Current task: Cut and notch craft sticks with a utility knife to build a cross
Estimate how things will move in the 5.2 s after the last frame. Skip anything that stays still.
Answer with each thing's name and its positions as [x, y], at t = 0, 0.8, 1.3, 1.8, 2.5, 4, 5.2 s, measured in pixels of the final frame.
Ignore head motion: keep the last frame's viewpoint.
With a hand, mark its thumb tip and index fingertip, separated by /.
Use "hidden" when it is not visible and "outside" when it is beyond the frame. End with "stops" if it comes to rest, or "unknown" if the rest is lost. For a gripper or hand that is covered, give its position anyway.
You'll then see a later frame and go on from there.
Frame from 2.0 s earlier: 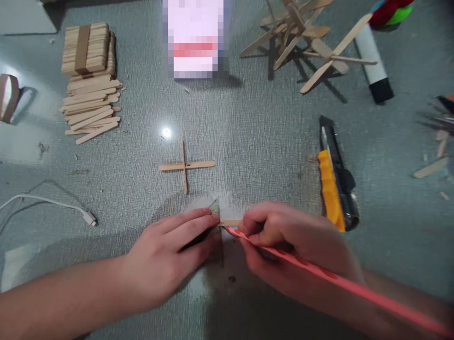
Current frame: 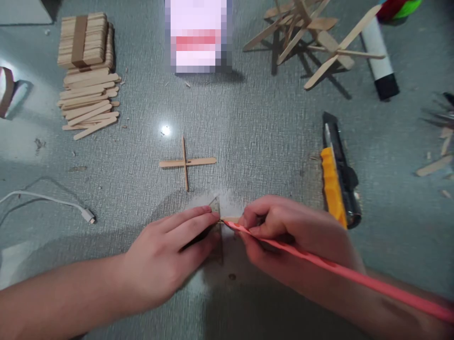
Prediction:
left hand: [213, 247]/[217, 238] [214, 243]/[218, 237] [214, 245]/[219, 241] [213, 247]/[219, 242] [214, 247]/[220, 242] [204, 243]/[220, 229] [204, 242]/[221, 228]

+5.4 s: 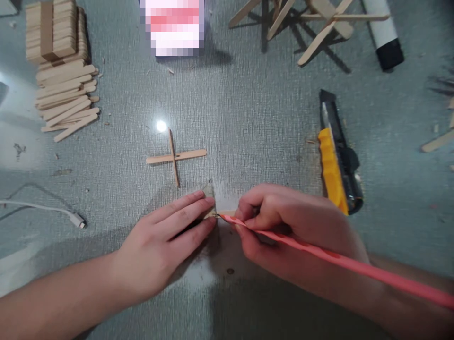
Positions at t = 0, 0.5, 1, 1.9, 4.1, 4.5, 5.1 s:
red pencil: [332, 257] [333, 258] [330, 257] [281, 176] [284, 146] stops
yellow and black utility knife: [340, 155] [340, 155] [340, 155] [340, 155] [316, 222] [350, 215] [386, 218]
wooden craft stick: [217, 214] [217, 214] [217, 214] [217, 214] [217, 214] [217, 214] [209, 201]
clear triangular ruler: [208, 215] [208, 214] [208, 214] [188, 218] [168, 274] [168, 274] hidden
left hand: [198, 239]/[215, 224] [198, 239]/[215, 223] [203, 238]/[214, 223] [211, 253]/[211, 226] unknown
right hand: [241, 222]/[265, 238] [241, 221]/[264, 238] [243, 221]/[268, 239] [261, 215]/[261, 178] [297, 219]/[292, 190] [348, 217]/[320, 180] [332, 202]/[301, 174]

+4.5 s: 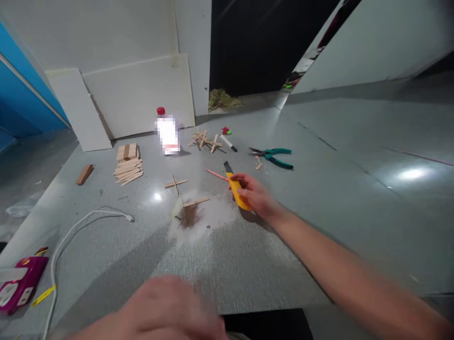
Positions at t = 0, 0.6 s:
left hand: outside/[203, 330] [195, 217]/[193, 210]

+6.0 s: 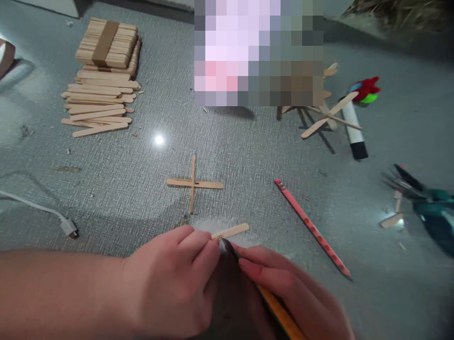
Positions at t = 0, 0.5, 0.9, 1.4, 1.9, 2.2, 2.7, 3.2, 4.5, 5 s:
left hand: [212, 271]/[202, 283] [215, 271]/[206, 280] [213, 269]/[203, 281] [214, 269]/[207, 268] [213, 267]/[205, 279] [215, 271]/[203, 281] [215, 272]/[207, 278] [216, 272]/[210, 263] [217, 267]/[208, 271] [217, 268]/[210, 269]
right hand: [251, 283]/[241, 276] [247, 282]/[234, 270] [249, 277]/[239, 272] [247, 280]/[236, 275] [247, 280]/[241, 272] [248, 279]/[238, 269] [250, 279]/[237, 269] [249, 289]/[236, 277] [246, 280]/[241, 272] [250, 265]/[236, 250]

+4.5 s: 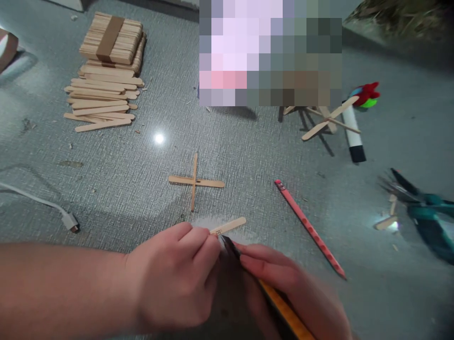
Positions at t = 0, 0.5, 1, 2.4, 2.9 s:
yellow and black utility knife: [272, 296] [262, 299] [273, 301] [274, 302] [339, 339]
wooden craft stick: [218, 230] [217, 229] [217, 229] [218, 230] [218, 241]
left hand: [216, 263]/[207, 267] [216, 264]/[209, 265] [214, 267]/[208, 267] [215, 262]/[203, 271] [210, 272]/[241, 228]
right hand: [244, 276]/[239, 267] [248, 262]/[235, 246] [248, 268]/[236, 261] [252, 281]/[242, 271] [268, 281]/[264, 281]

